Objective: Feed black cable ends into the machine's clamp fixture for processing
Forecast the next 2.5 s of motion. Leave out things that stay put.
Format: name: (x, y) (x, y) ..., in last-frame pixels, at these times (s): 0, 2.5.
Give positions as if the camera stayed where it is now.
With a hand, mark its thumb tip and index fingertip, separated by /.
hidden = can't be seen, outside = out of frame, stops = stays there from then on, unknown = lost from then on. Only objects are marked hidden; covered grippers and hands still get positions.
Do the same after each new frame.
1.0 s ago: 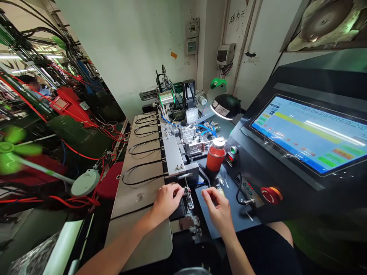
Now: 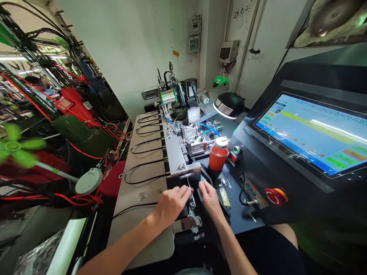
right hand: (199, 183)/(201, 194) (209, 203)/(205, 209)

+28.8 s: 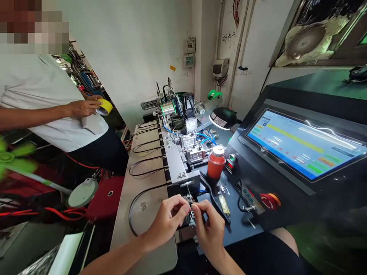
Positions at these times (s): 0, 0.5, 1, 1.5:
black cable: (130, 214) (125, 209) (127, 207) (127, 206)
left hand: (191, 204)/(188, 215) (186, 197)/(187, 206) stops
right hand: (195, 206)/(191, 213) (221, 215)/(217, 221) (212, 225)/(209, 233) (195, 192)/(199, 203)

